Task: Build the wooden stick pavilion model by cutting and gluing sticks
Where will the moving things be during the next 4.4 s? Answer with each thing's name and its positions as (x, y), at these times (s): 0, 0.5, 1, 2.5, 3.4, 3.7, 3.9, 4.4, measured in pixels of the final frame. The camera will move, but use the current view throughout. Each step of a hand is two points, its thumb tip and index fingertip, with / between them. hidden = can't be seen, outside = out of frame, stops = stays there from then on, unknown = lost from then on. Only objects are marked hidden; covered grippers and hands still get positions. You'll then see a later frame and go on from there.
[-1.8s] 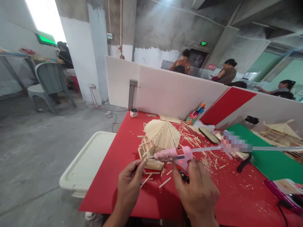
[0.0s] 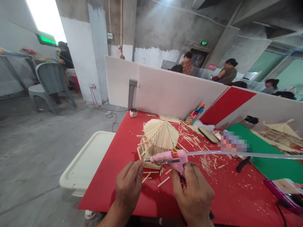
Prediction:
left hand: (142, 165)/(146, 164) (142, 163)/(145, 163) (143, 160)/(144, 159) (142, 161)/(145, 159) (143, 159)/(144, 157) stops

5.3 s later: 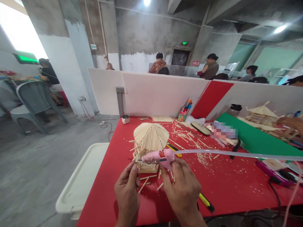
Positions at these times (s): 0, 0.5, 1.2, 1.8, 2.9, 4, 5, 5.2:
pink hot glue gun: (161, 157) (161, 157) (158, 155) (158, 155) (163, 154) (217, 173) stops
left hand: (138, 167)/(134, 162) (138, 164)/(135, 162) (137, 164)/(135, 161) (137, 164)/(137, 164) (139, 168)/(139, 162) (140, 166)/(142, 170) (137, 167)/(139, 163) (136, 167)/(139, 162)
right hand: (166, 165)/(169, 158) (166, 165)/(170, 158) (164, 163)/(165, 156) (164, 162)/(166, 155) (169, 164)/(170, 158) (175, 174)/(170, 166) (148, 172)/(143, 160) (151, 174)/(145, 162)

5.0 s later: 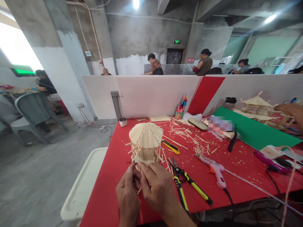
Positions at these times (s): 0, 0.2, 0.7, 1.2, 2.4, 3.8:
right hand: (144, 173)/(138, 161) (146, 174)/(140, 163) (146, 183)/(141, 170) (145, 188)/(147, 171) (143, 192)/(141, 173) (139, 176)/(140, 159)

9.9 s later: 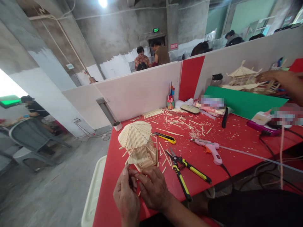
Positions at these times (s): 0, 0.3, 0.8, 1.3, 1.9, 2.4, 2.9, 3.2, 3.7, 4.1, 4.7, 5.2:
left hand: (128, 169)/(129, 165) (128, 169)/(130, 165) (128, 169)/(130, 165) (127, 169)/(131, 167) (128, 169)/(131, 167) (128, 169)/(132, 169) (128, 169)/(131, 167) (128, 170)/(131, 168) (128, 170)/(130, 167) (128, 170)/(131, 168) (128, 170)/(132, 170) (128, 170)/(132, 171)

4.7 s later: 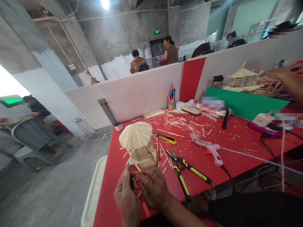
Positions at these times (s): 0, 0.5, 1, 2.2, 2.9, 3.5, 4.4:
pink hot glue gun: (212, 149) (212, 149) (212, 149) hidden (140, 167) (134, 170) (133, 170)
short wooden stick piece: (127, 164) (127, 164) (127, 166) (126, 170) (128, 179) (129, 171) (128, 171)
left hand: (129, 169)/(133, 170) (129, 169)/(133, 171) (129, 172)/(132, 169) (126, 174)/(127, 169) stops

